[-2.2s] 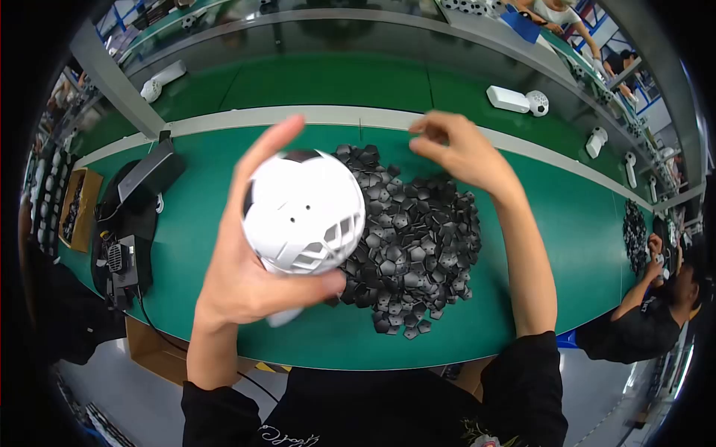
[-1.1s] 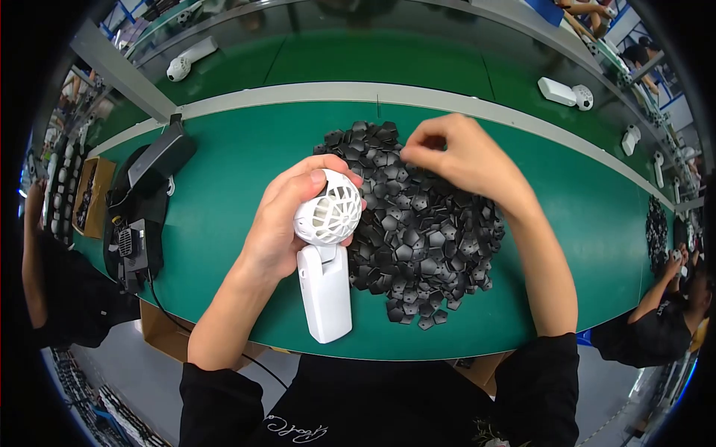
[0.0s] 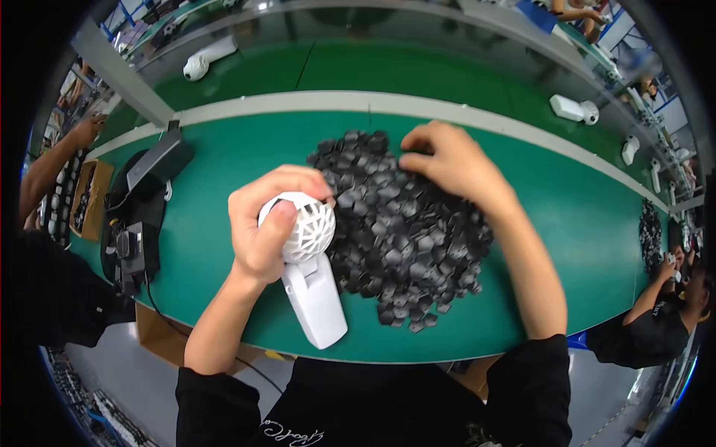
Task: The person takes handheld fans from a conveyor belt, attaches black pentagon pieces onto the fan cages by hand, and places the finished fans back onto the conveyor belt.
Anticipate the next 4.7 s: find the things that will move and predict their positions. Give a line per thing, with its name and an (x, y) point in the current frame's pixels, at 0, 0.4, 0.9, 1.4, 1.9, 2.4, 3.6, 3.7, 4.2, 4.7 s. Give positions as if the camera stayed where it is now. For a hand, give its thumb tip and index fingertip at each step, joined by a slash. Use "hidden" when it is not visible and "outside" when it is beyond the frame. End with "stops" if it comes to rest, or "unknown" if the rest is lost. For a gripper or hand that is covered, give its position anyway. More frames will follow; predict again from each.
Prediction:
white soccer-ball handheld fan: (304, 261) (267, 262) (263, 257) (286, 243) (260, 238) (266, 241) (269, 234) (267, 236) (277, 227) (287, 227)
left hand: (289, 207)/(320, 198) (247, 162)/(284, 161) (237, 170)/(263, 155) (249, 160)/(285, 151) (227, 149)/(269, 140) (235, 149)/(277, 141) (237, 150)/(282, 141) (235, 149)/(280, 140) (269, 175)/(301, 152) (297, 162)/(304, 149)
right hand: (410, 158)/(415, 150) (389, 141)/(385, 133) (304, 188)/(290, 181) (330, 130)/(329, 122) (360, 159)/(370, 147) (360, 149)/(365, 141) (284, 176)/(304, 166) (282, 172)/(303, 165) (377, 137)/(389, 136) (351, 162)/(351, 157)

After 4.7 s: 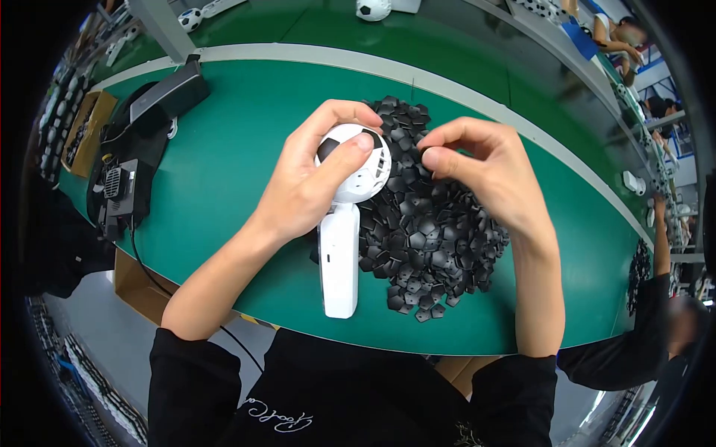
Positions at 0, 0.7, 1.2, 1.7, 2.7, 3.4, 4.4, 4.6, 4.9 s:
white soccer-ball handheld fan: (345, 212) (340, 210) (350, 207) (511, 63) (570, 95) stops
white soccer-ball handheld fan: (380, 8) (380, 8) (380, 8) (380, 8) (612, 159) (627, 248) stops
left hand: (372, 139)/(376, 124) (370, 137)/(375, 125) (392, 191)/(384, 128) (348, 119)/(349, 82) (357, 162)/(372, 112) (281, 53)/(278, 36) (215, 21)/(201, 6) (212, 18)/(189, 13) (213, 15)/(193, 6)
right hand: (428, 154)/(424, 148) (411, 154)/(400, 129) (385, 164)/(389, 131) (500, 76)/(521, 62) (587, 175)/(608, 139) (543, 169)/(543, 158) (490, 138)/(476, 141) (486, 132)/(476, 141) (481, 131)/(477, 141)

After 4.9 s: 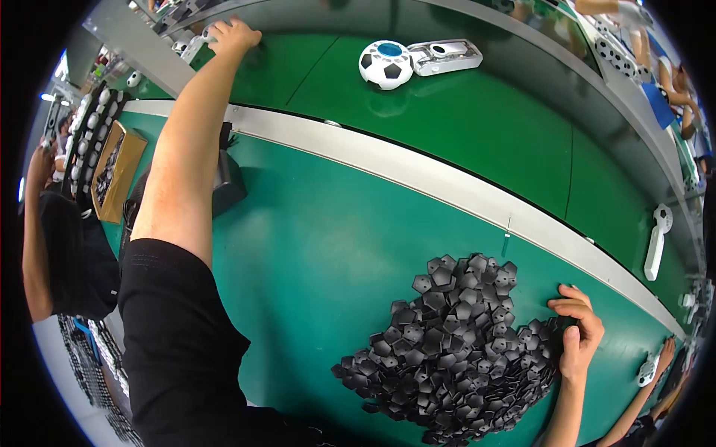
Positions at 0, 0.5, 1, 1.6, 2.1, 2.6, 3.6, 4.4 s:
white soccer-ball handheld fan: (198, 44) (198, 44) (252, 26) hidden outside outside (400, 429) (400, 400)
left hand: (254, 34)/(229, 19) (242, 22)/(218, 11) (262, 33)/(255, 9) unknown
right hand: (569, 326)/(558, 311) (572, 318)/(560, 314) (571, 317)/(561, 313) outside (548, 316)/(556, 303) (549, 315)/(554, 297) (552, 298)/(558, 291) (429, 383)/(444, 369)

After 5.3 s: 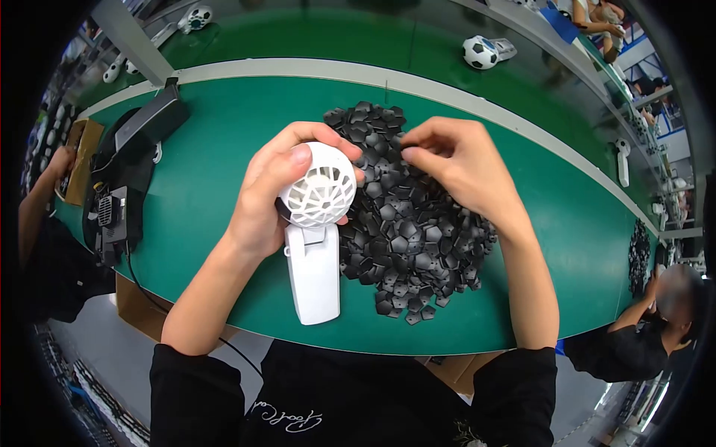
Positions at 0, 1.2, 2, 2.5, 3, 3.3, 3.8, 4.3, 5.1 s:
white soccer-ball handheld fan: (314, 227) (302, 257) (285, 238) (284, 245) (383, 63) (492, 37) (535, 70) stops
white soccer-ball handheld fan: (195, 19) (195, 19) (195, 19) (195, 19) (195, 19) (195, 19) (195, 19) (195, 19) outside
left hand: (304, 148)/(342, 138) (291, 184)/(324, 179) (240, 136)/(279, 121) (218, 143)/(263, 129) (254, 84)/(250, 53) (132, 279)/(104, 165) unknown
right hand: (408, 162)/(412, 148) (434, 150)/(436, 142) (328, 198)/(305, 166) (329, 215)/(293, 177) (420, 78)/(415, 62) (494, 39)/(495, 35) unknown

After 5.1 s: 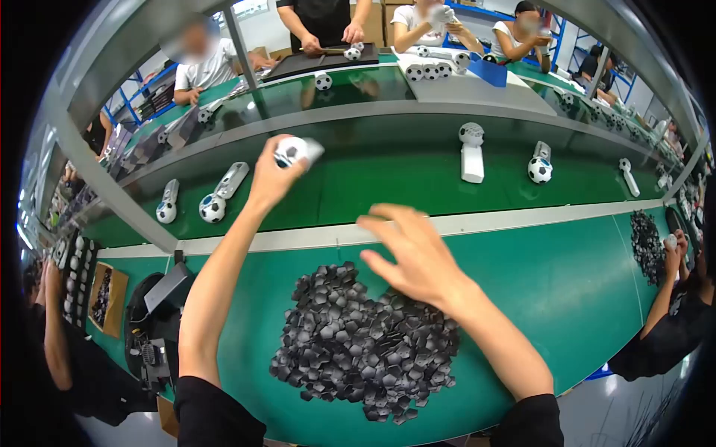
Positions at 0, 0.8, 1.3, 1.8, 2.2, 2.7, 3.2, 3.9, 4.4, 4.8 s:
white soccer-ball handheld fan: (296, 153) (264, 358) (276, 367) (265, 376) (261, 356) (253, 346) (238, 345) (233, 347) (227, 344) (216, 345)
left hand: (307, 162)/(294, 141) (214, 312)/(250, 303) (243, 314)/(278, 312) (247, 328)/(280, 323) (227, 309)/(250, 303) (235, 325)/(238, 296) (214, 320)/(224, 295) (202, 301)/(223, 302) (194, 298)/(216, 298) (178, 302)/(201, 297)
right hand: (368, 265)/(365, 228) (346, 288)/(356, 286) (299, 307)/(300, 297) (271, 351)/(260, 340) (314, 282)/(320, 271) (239, 324)/(245, 322) (295, 295)/(301, 285) (276, 278)/(279, 273) (227, 302)/(219, 292) (218, 321)/(202, 318)

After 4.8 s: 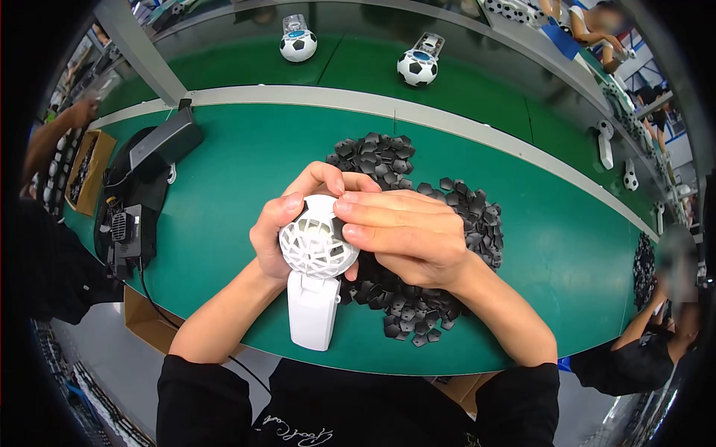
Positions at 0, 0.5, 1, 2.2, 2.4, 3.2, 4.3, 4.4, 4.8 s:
white soccer-ball handheld fan: (315, 274) (283, 257) (291, 229) (249, 214) (245, 214) (419, 46) stops
white soccer-ball handheld fan: (298, 40) (298, 40) (298, 40) (298, 40) (298, 40) (298, 40) (282, 214) (281, 211) (290, 207)
left hand: (282, 194)/(341, 187) (259, 202)/(319, 187) (280, 218)/(308, 201) (237, 154)/(280, 154) (233, 161)/(279, 166) (266, 137)/(273, 124) (274, 167)/(311, 160) (274, 157)/(300, 152) (309, 192)/(301, 150)
right hand: (366, 237)/(350, 234) (352, 234)/(324, 225) (381, 178)/(366, 160) (291, 200)/(301, 170) (287, 212)/(291, 168) (379, 69)/(408, 58) (342, 165)/(341, 159) (338, 155)/(336, 150) (307, 185)/(316, 172)

